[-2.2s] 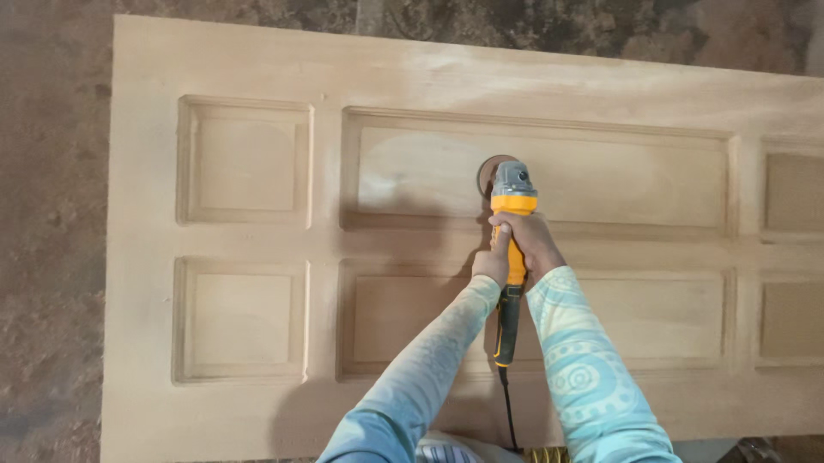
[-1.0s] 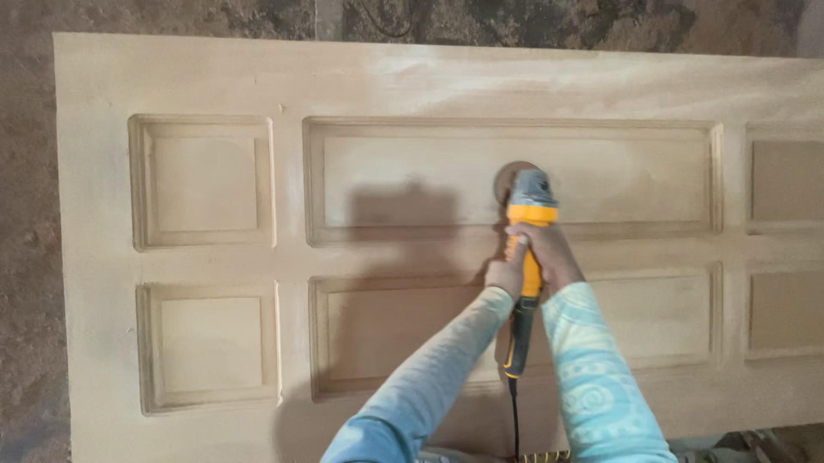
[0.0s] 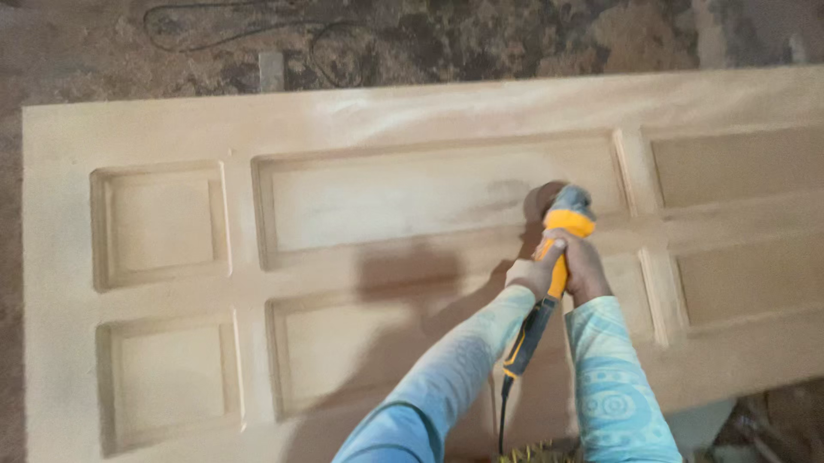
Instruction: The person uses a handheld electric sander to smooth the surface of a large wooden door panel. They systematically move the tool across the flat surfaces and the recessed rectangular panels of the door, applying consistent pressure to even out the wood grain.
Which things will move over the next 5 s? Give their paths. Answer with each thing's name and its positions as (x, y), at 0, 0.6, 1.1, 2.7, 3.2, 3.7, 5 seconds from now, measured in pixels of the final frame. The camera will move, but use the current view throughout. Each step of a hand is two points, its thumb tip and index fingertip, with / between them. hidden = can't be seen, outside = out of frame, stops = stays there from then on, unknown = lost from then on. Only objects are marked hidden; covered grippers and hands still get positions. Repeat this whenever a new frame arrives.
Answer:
yellow and gray electric disc sander: (558, 247) (595, 406) outside hidden hidden hidden (799, 456)
left hand: (560, 244)/(534, 272) outside outside (522, 160)/(478, 129) (548, 132)/(501, 92) (590, 177)/(563, 126) outside
right hand: (547, 230)/(545, 227) (599, 390)/(601, 384) outside/(692, 462) unknown

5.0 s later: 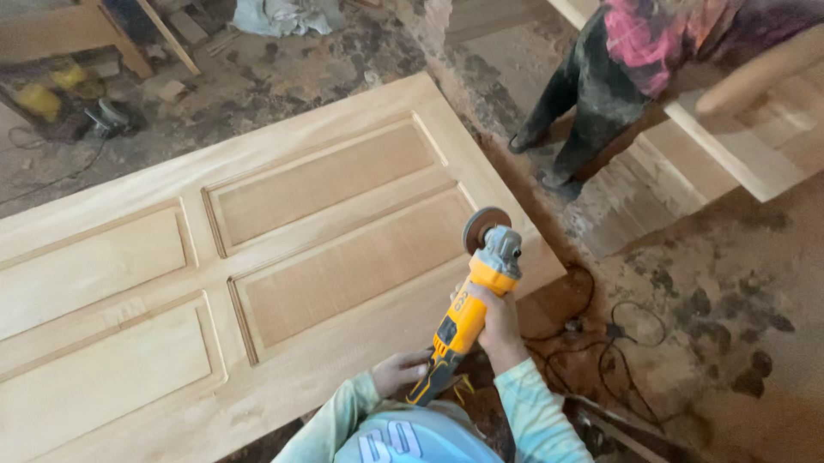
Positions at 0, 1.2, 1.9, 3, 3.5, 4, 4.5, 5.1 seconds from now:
yellow and gray electric disc sander: (474, 298) (500, 301) (502, 297) (462, 270) (436, 270) (410, 281) (416, 288) (373, 275)
left hand: (427, 367)/(439, 362) (453, 375)/(440, 367) (448, 365)/(425, 350) (460, 353)/(446, 336) (419, 339)/(428, 337) (423, 303)/(428, 303) (436, 315)/(438, 310) (374, 264)/(394, 292)
right hand: (470, 287)/(471, 270) (517, 287)/(511, 278) (530, 292)/(500, 271) (460, 257)/(461, 246) (427, 258)/(426, 248) (387, 278)/(390, 266) (409, 246)/(398, 265) (353, 234)/(353, 258)

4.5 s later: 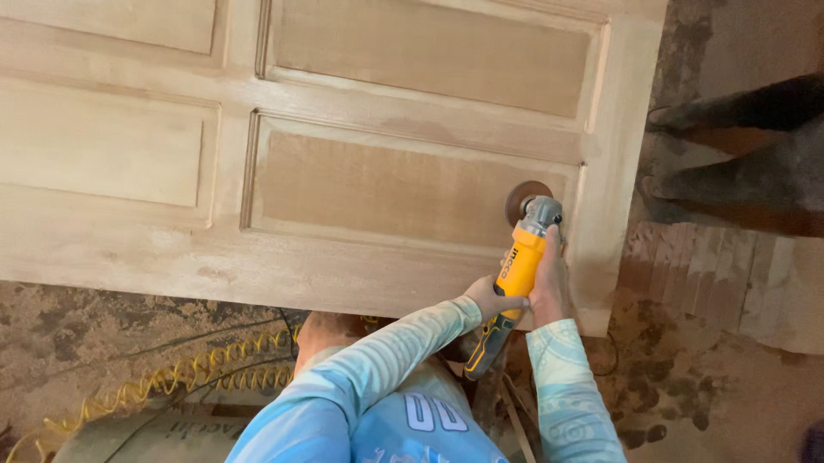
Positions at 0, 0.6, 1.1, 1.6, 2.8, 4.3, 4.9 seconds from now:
yellow and gray electric disc sander: (521, 262) (489, 222) (435, 199) (376, 174) (473, 223) (413, 202) (512, 225)
left hand: (526, 299)/(516, 288) (498, 213)/(480, 243) (438, 188)/(429, 221) (376, 166)/(385, 198) (476, 215)/(465, 239) (406, 192)/(430, 211) (519, 215)/(500, 237)
right hand: (555, 225)/(520, 229) (510, 175)/(483, 193) (441, 147)/(423, 169) (365, 124)/(361, 150) (476, 178)/(465, 191) (391, 159)/(401, 177) (529, 180)/(506, 197)

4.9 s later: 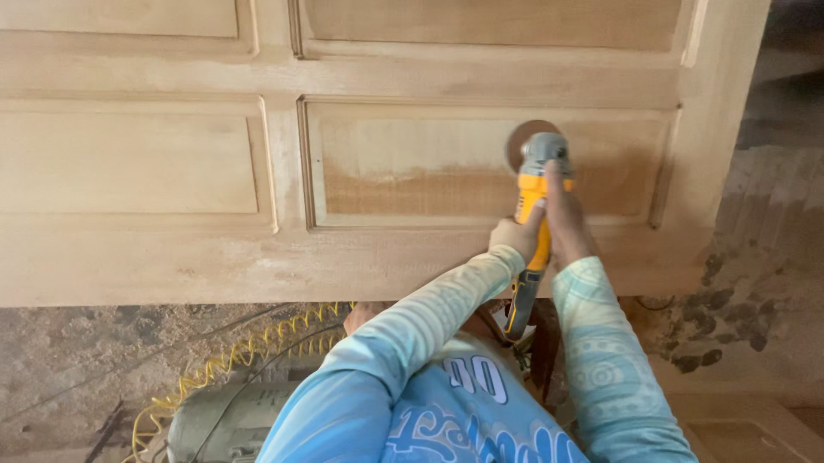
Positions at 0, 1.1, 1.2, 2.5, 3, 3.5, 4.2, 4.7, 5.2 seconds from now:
yellow and gray electric disc sander: (538, 215) (391, 179) (388, 180) (392, 193) (420, 197) (425, 214) (532, 232) (447, 239) (544, 224)
left hand: (545, 204)/(525, 227) (388, 170)/(399, 202) (385, 172)/(398, 203) (388, 183)/(401, 212) (419, 190)/(426, 217) (421, 210)/(433, 237) (537, 223)/(520, 247) (436, 235)/(459, 246) (542, 218)/(542, 239)
right hand: (555, 165)/(530, 185) (374, 129)/(373, 149) (367, 129)/(367, 148) (368, 144)/(371, 158) (403, 152)/(403, 167) (413, 172)/(417, 199) (546, 188)/(526, 197) (425, 206)/(432, 225) (542, 182)/(532, 199)

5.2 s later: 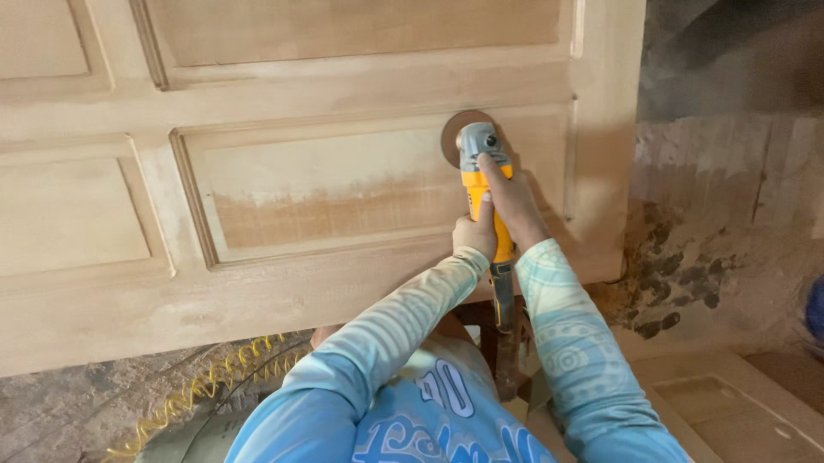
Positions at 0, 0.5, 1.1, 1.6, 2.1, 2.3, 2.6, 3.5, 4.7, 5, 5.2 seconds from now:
yellow and gray electric disc sander: (491, 205) (521, 212) (459, 212) (412, 208) (392, 199) (374, 195) (329, 220) (480, 224) (357, 202) (332, 213) (369, 210)
left hand: (488, 198)/(491, 221) (527, 204)/(513, 225) (464, 201)/(457, 228) (415, 200)/(420, 226) (389, 189)/(400, 215) (370, 186)/(384, 211) (326, 214)/(349, 225) (490, 234)/(480, 253) (365, 212)/(378, 234) (340, 223)/(361, 233) (376, 220)/(392, 233)
right hand: (484, 161)/(477, 180) (534, 163)/(514, 176) (460, 158)/(443, 180) (403, 156)/(396, 177) (372, 150)/(371, 176) (349, 145)/(351, 167) (286, 182)/(305, 200) (505, 179)/(473, 194) (326, 156)/(329, 173) (298, 172)/(308, 194) (345, 170)/(347, 190)

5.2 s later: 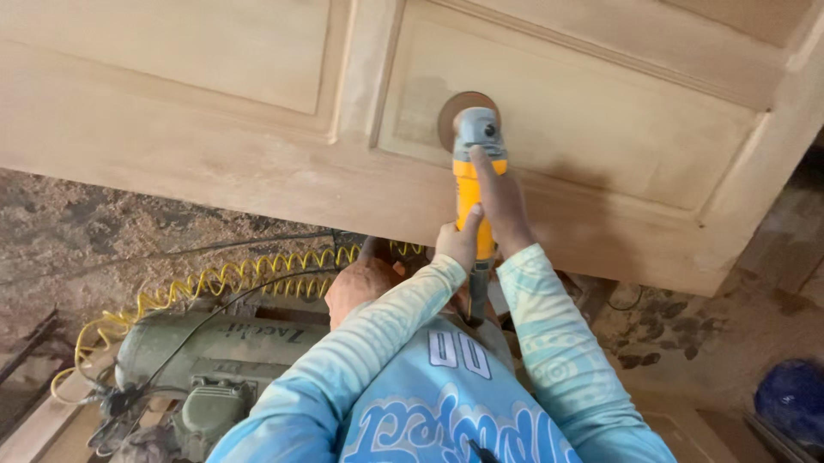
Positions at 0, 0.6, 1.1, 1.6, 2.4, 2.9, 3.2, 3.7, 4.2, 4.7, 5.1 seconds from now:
yellow and gray electric disc sander: (478, 198) (571, 224) (531, 216) (460, 196) (561, 209) (510, 199) (476, 184) (464, 171) (479, 164) (454, 177) (461, 165)
left hand: (479, 209)/(483, 225) (563, 284)/(543, 293) (535, 286)/(524, 286) (484, 259)/(479, 268) (534, 294)/(521, 293) (508, 287)/(499, 289) (490, 274)/(480, 289) (488, 258)/(485, 265) (496, 250)/(492, 259) (484, 264)/(480, 270) (489, 258)/(489, 260)
right hand: (477, 153)/(466, 172) (558, 209)/(566, 198) (513, 202)/(524, 191) (433, 186)/(440, 177) (550, 189)/(555, 178) (490, 184)/(498, 173) (449, 174)/(456, 164) (437, 162)/(443, 150) (452, 150)/(457, 134) (425, 171)/(430, 164) (429, 159)/(435, 148)

